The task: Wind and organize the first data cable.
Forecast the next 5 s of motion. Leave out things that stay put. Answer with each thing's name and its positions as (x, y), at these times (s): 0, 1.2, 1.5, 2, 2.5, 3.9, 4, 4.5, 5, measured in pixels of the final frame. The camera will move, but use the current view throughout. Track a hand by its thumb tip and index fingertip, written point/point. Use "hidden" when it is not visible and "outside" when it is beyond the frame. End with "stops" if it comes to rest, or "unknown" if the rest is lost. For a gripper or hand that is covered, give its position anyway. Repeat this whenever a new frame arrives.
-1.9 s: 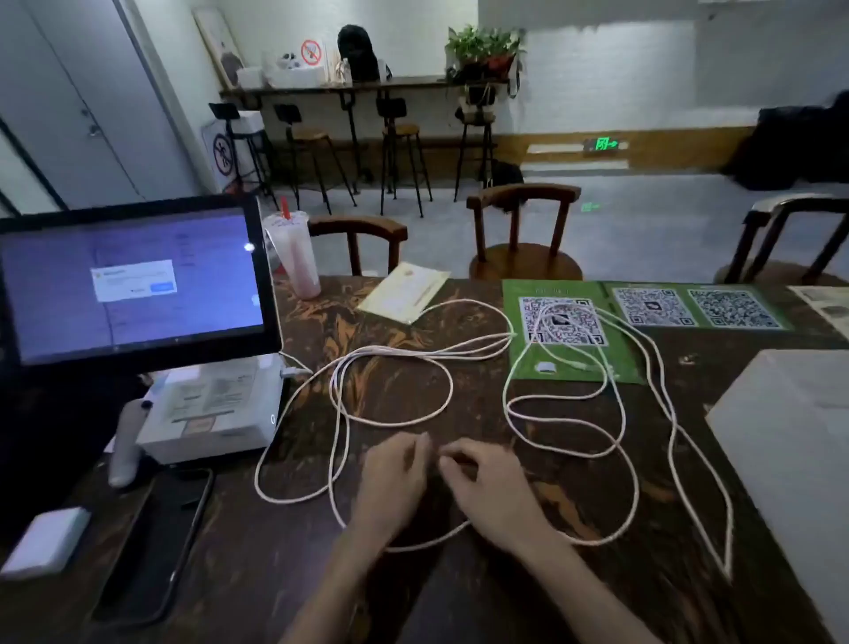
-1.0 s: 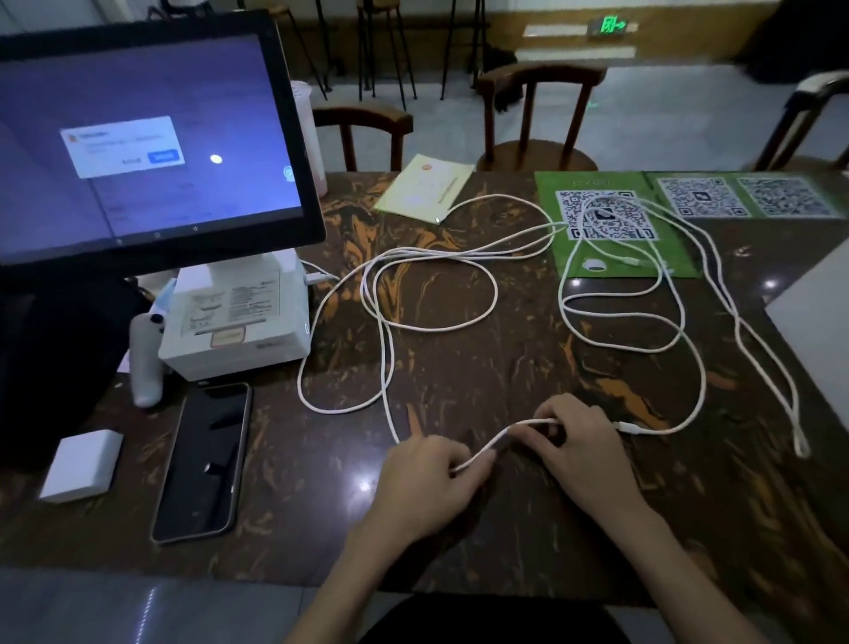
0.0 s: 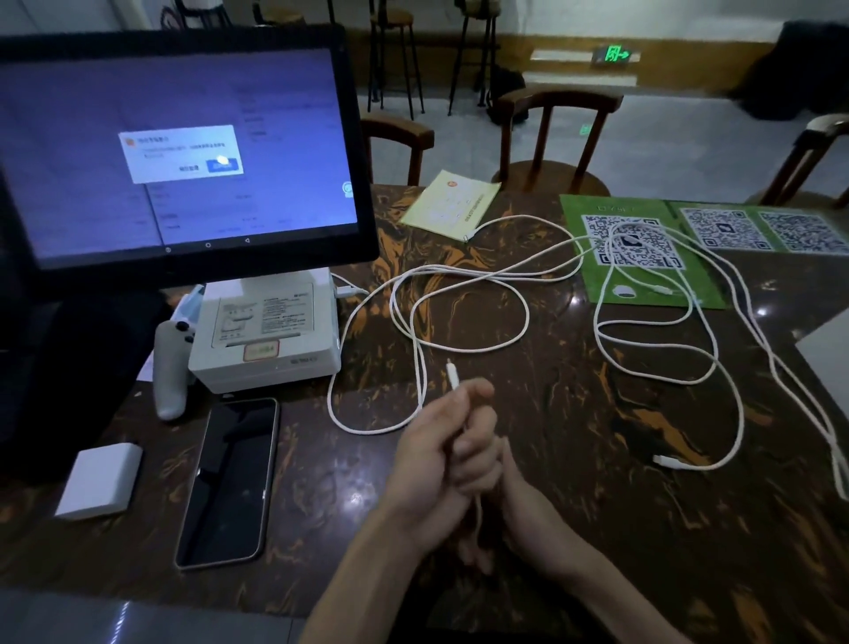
long white data cable: (422, 341) (451, 349) (448, 349) (451, 349) (458, 353) (475, 365) (483, 368) (474, 365) (470, 393)
left hand: (477, 392)/(499, 400) (439, 423)/(434, 400) (398, 369)/(426, 393) (389, 367)/(390, 390) (421, 338)/(398, 381) (423, 489)/(417, 503) (416, 477)/(414, 494) (334, 472)/(362, 496) (317, 485)/(316, 524)
right hand: (482, 440)/(448, 528) (547, 437)/(575, 465) (520, 450)/(560, 474) (517, 444)/(549, 461) (537, 423)/(549, 445) (522, 520)/(531, 535) (525, 533)/(528, 545) (509, 539)/(525, 548) (504, 544)/(548, 560)

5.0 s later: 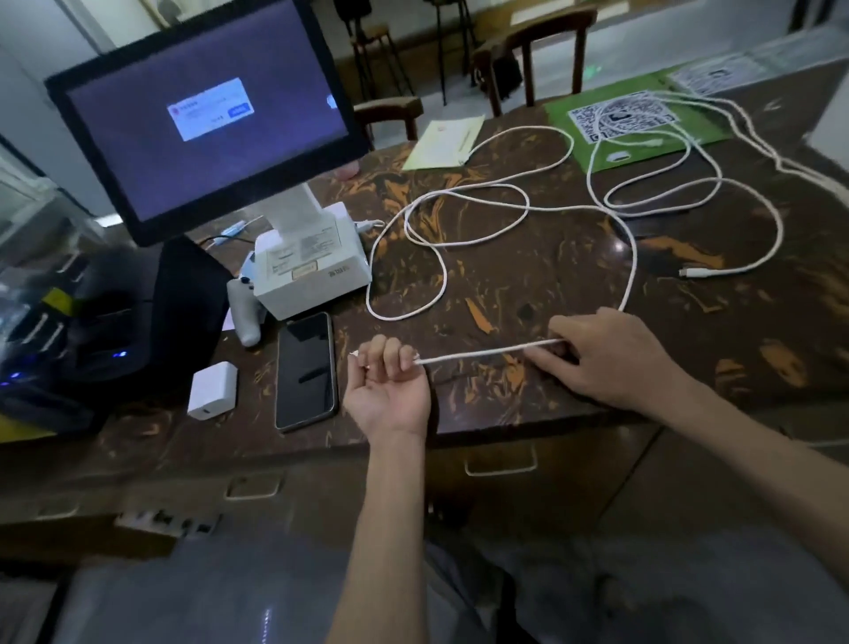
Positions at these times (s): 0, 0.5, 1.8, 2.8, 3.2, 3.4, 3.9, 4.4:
long white data cable: (471, 243) (475, 260) (468, 257) (503, 251) (452, 291) (461, 281) (530, 254) (477, 333)
left hand: (366, 349)/(368, 363) (423, 306)/(400, 347) (350, 277)/(387, 280) (485, 376)/(414, 370) (410, 236)/(449, 287) (399, 232)/(457, 269) (480, 176)/(478, 269) (528, 413)/(456, 386)
right hand: (526, 347)/(571, 356) (539, 339)/(574, 365) (550, 346)/(568, 368) (549, 338)/(573, 364) stops

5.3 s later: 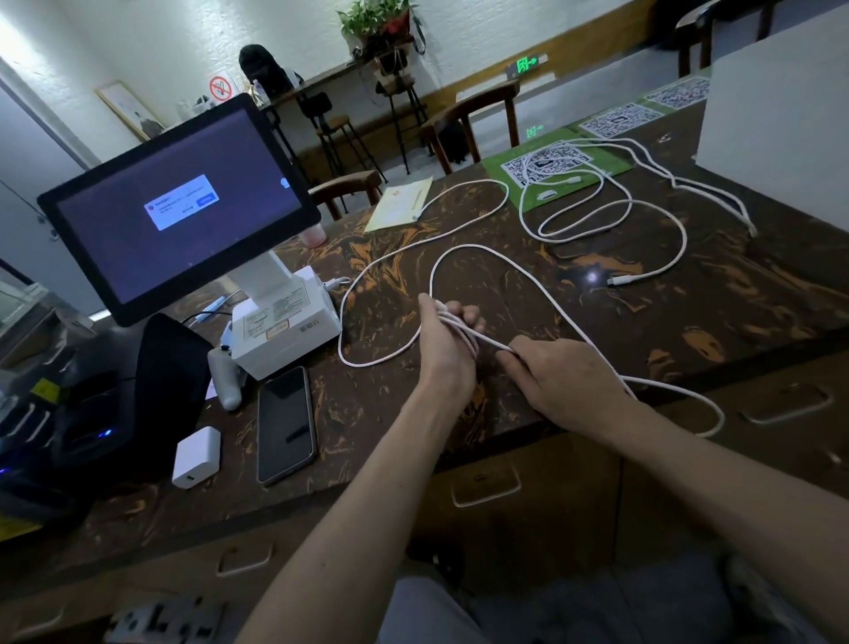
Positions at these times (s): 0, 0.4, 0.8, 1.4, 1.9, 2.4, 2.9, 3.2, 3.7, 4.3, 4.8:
long white data cable: (458, 323) (434, 308) (466, 367) (397, 352) (420, 332) (429, 319) (420, 325) (469, 396) (413, 359) (423, 336) (426, 330)
left hand: (422, 292)/(455, 316) (369, 255)/(383, 305) (500, 354)/(458, 418) (430, 386)/(375, 414) (415, 313)/(427, 373) (399, 281)/(421, 308) (391, 269)/(362, 319) (497, 441)/(439, 438) (449, 376)/(428, 400) (435, 314)/(465, 339) (441, 304)/(461, 324)
right hand: (501, 354)/(522, 367) (497, 361)/(519, 371) (495, 354)/(525, 361) (497, 355)/(542, 357) (498, 352)/(526, 364) (501, 360)/(494, 346) (504, 342)/(520, 360) (509, 356)/(534, 373) (494, 356)/(536, 377) (502, 353)/(506, 364) (497, 367)/(484, 347)

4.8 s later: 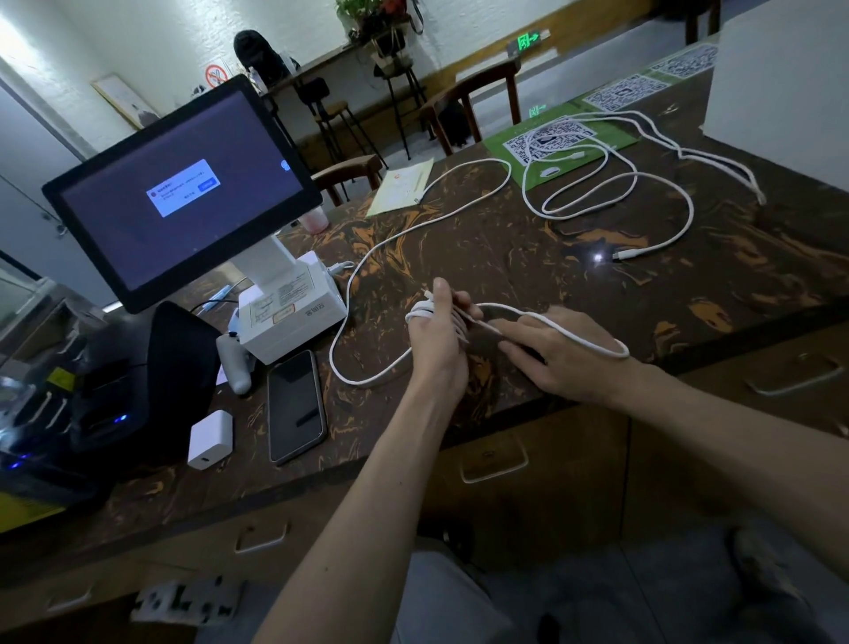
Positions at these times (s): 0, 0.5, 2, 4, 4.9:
long white data cable: (431, 308) (444, 299) (420, 346) (431, 361) (373, 367)
left hand: (445, 283)/(466, 301) (415, 255)/(401, 302) (456, 359)/(441, 386) (419, 383)/(380, 401) (406, 383)/(420, 379)
right hand: (503, 343)/(489, 324) (620, 240)/(583, 251) (416, 326)/(424, 357) (570, 239)/(565, 241) (415, 319)/(436, 344)

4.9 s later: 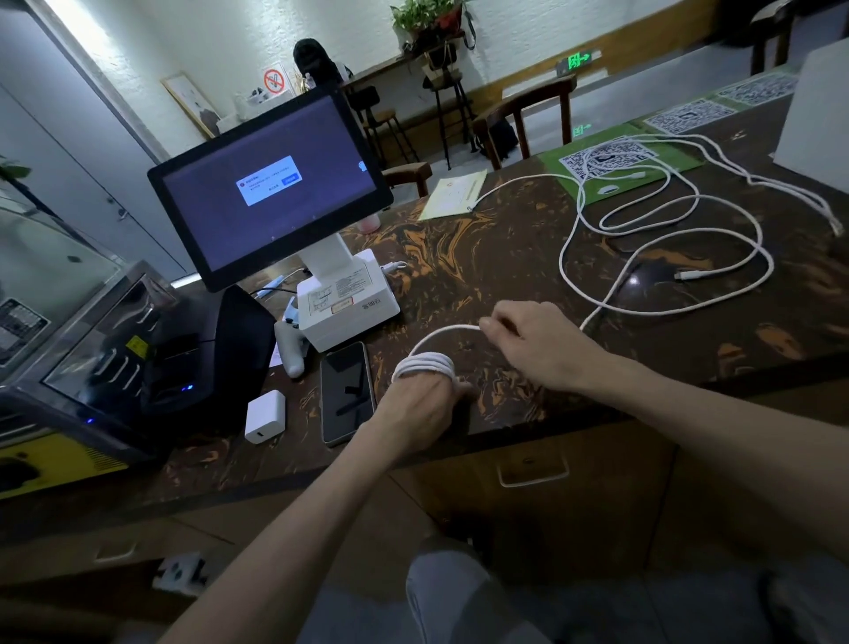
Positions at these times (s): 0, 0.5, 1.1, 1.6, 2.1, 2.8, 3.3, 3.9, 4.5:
long white data cable: (431, 361) (451, 349) (480, 359) (466, 321) (444, 341) (539, 407) (472, 369) (437, 314) (450, 314)
left hand: (460, 380)/(471, 378) (437, 316)/(449, 326) (514, 364)/(475, 407) (491, 307)/(497, 350) (388, 316)/(411, 331) (543, 358)/(512, 431) (530, 393)/(476, 420) (447, 287)/(483, 311) (389, 277)/(407, 311)
right hand: (480, 319)/(498, 345) (483, 386)/(493, 404) (502, 347)/(534, 363) (511, 344)/(523, 351) (499, 352)/(526, 362) (512, 349)/(533, 355) (515, 345)/(531, 358) (512, 338)/(523, 343) (502, 346)/(526, 324)

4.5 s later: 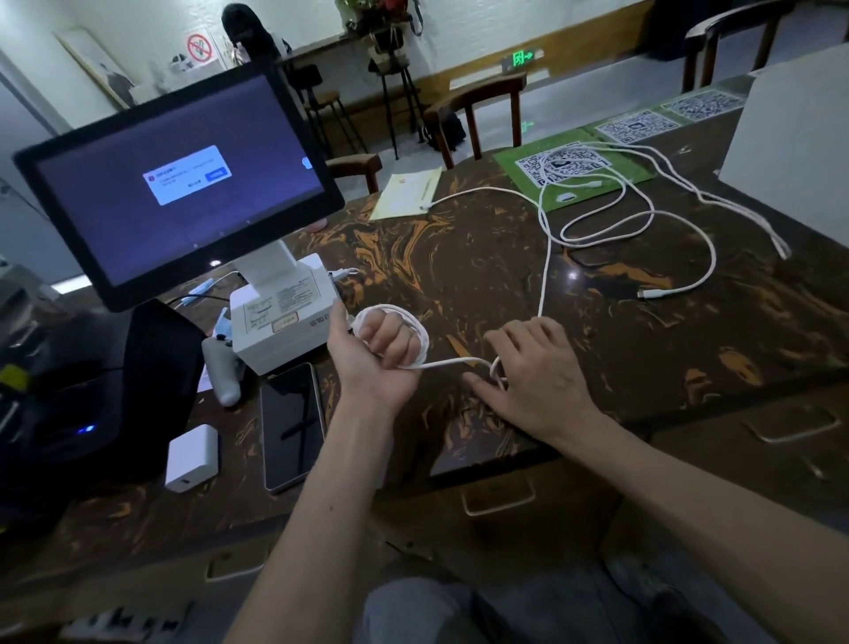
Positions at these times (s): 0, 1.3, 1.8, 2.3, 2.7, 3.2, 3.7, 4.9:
long white data cable: (414, 339) (435, 357) (435, 356) (450, 373) (446, 391) (432, 362) (407, 365) (324, 352)
left hand: (343, 297)/(366, 341) (435, 323)/(421, 377) (406, 304)/(420, 375) (448, 337)/(455, 418) (444, 367)/(425, 405) (415, 332)/(424, 357) (426, 379)/(424, 400) (245, 267)/(263, 327)
right hand: (471, 373)/(495, 346) (470, 391)/(489, 405) (476, 367)/(482, 374) (459, 351)/(456, 359) (463, 365)/(462, 383) (461, 398)/(450, 397) (451, 333)/(434, 313) (407, 387)/(399, 398)

